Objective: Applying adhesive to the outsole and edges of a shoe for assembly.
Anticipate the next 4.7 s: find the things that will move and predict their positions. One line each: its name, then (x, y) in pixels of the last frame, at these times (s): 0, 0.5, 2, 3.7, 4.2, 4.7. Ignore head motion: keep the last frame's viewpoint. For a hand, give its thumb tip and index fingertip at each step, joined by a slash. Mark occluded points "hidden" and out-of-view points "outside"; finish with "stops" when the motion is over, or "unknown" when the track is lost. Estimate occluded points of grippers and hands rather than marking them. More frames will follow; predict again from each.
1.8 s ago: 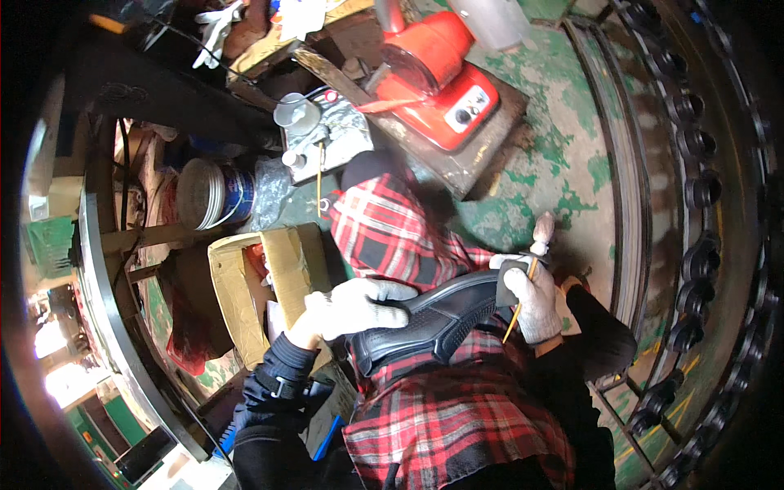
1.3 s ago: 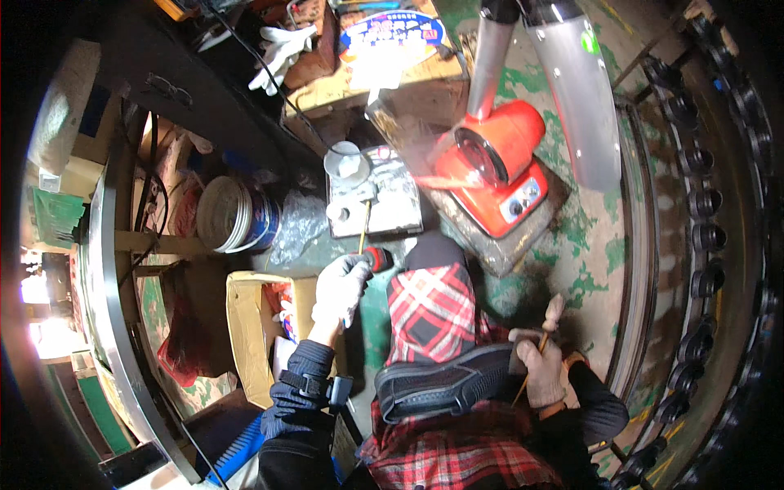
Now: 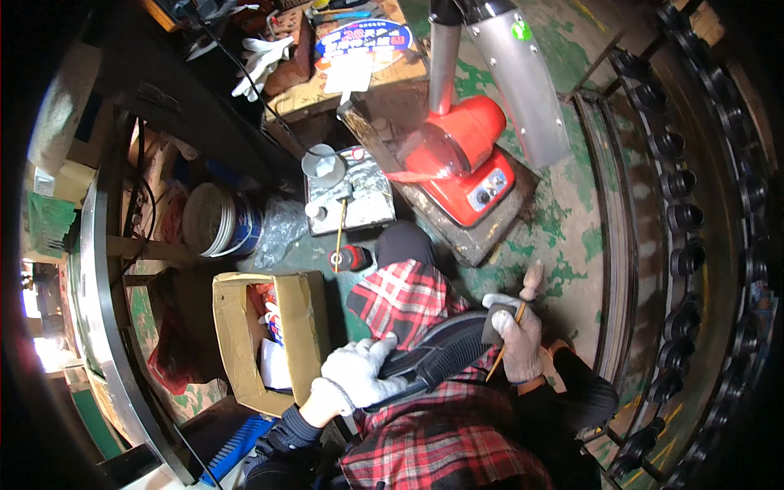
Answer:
black slip-on shoe: (439, 354) (432, 362) (443, 348) (453, 345) (455, 348) (448, 348)
wooden-handled brush with black disc and white cloth wrap: (522, 307) (528, 327) (421, 296) (382, 297) stops
dark rectangular abrasive pad: (496, 323) (497, 346) (403, 330) (368, 334) stops
left hand: (403, 384)/(388, 336) (400, 381)/(385, 337) (420, 333)/(421, 326) (390, 331)/(395, 320) (389, 335)/(397, 343) (393, 335)/(399, 338)
right hand: (499, 315)/(489, 302) (499, 342)/(487, 318) (531, 400)/(519, 396) (497, 418)/(482, 398) (486, 391)/(493, 390) (481, 376)/(489, 370)

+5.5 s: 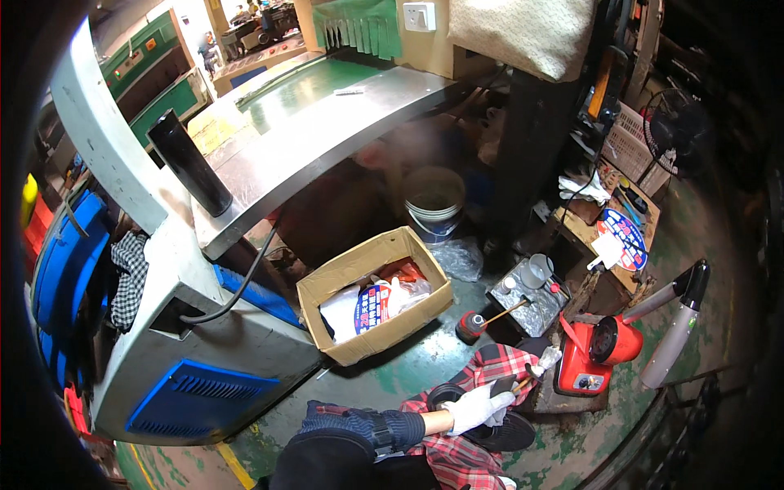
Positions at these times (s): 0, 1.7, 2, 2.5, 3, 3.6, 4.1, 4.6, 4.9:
black slip-on shoe: (492, 429) (496, 425) (499, 425) (500, 425) (496, 427) (492, 429) (513, 428) (524, 429) (472, 424)
wooden-handled brush with black disc and white cloth wrap: (527, 380) (514, 381) (512, 382) (510, 382) (494, 355) (498, 359) (516, 406) (519, 405) (483, 353)
dark rectangular abrasive pad: (502, 386) (486, 385) (486, 386) (483, 386) (470, 362) (472, 362) (492, 409) (492, 405) (458, 360)
red-handled thread snips: hidden hidden hidden hidden hidden outside (505, 449) (506, 448) (553, 449)
left hand: (511, 395)/(511, 396) (495, 399)/(497, 394) (495, 398)/(488, 404) (491, 397)/(485, 406) (486, 373)/(487, 366) (482, 377)/(479, 377) (498, 415)/(511, 398) (505, 407)/(513, 391) (467, 364)/(469, 349)
right hand: (487, 467)/(483, 467) outside outside/(454, 488) outside outside outside (504, 453)/(536, 438) (515, 443)/(512, 431) (552, 441)/(542, 440)

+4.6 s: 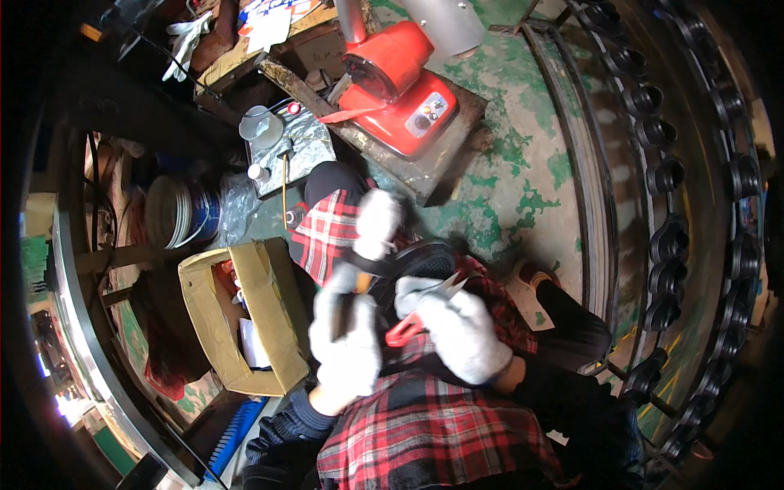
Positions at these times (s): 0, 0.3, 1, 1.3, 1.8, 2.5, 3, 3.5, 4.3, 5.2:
black slip-on shoe: (410, 272) (385, 307) (401, 340) (409, 341) (414, 343) (416, 339) stops
wooden-handled brush with black disc and white cloth wrap: (366, 268) (296, 262) (365, 289) (368, 294) (375, 289) (382, 287) (382, 286) (379, 281) stops
dark rectangular abrasive pad: (343, 312) (291, 301) (319, 305) (323, 316) (332, 316) (341, 316) (343, 317) (341, 313) stops
red-handled thread snips: (423, 314) (483, 221) (460, 282) (473, 294) (439, 337) (438, 334) (434, 334) (432, 329) stops
left hand: (355, 294)/(340, 269) (299, 293)/(287, 278) (336, 317)/(335, 298) (346, 329)/(348, 320) (358, 326)/(358, 335) (368, 325)/(368, 337) (368, 322)/(370, 335) (365, 318)/(368, 332) stops
right hand: (421, 301)/(405, 289) (468, 221)/(462, 226) (451, 288)/(451, 270) (465, 307)/(467, 278) (445, 351)/(448, 330) (439, 345)/(449, 328) (435, 344)/(446, 328) (436, 342)/(445, 326) (436, 341)/(443, 325) (433, 337)/(436, 325)

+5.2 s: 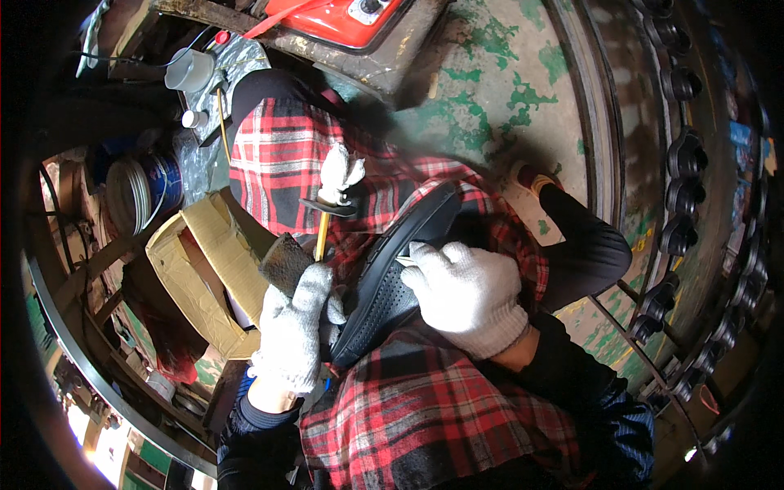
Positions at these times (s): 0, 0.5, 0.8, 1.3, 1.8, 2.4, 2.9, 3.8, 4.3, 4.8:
red-handled thread snips: (409, 262) (408, 262) (407, 262) (409, 258) (405, 258) (405, 257) (404, 258) (400, 258) (400, 253) (397, 251)
left hand: (316, 265)/(329, 286) (308, 264)/(318, 279) (307, 264)/(318, 281) (305, 264)/(317, 284) (306, 264)/(318, 284) (305, 263)/(317, 281) (308, 264)/(320, 286) (303, 263)/(315, 284) stops
right hand: (418, 276)/(420, 260) (414, 273)/(413, 260) (410, 272)/(411, 256) (412, 272)/(412, 250) (417, 269)/(416, 251) (415, 267)/(413, 250) (413, 263)/(415, 252) (412, 263)/(415, 251) (405, 266)/(415, 245) (400, 263)/(414, 243)

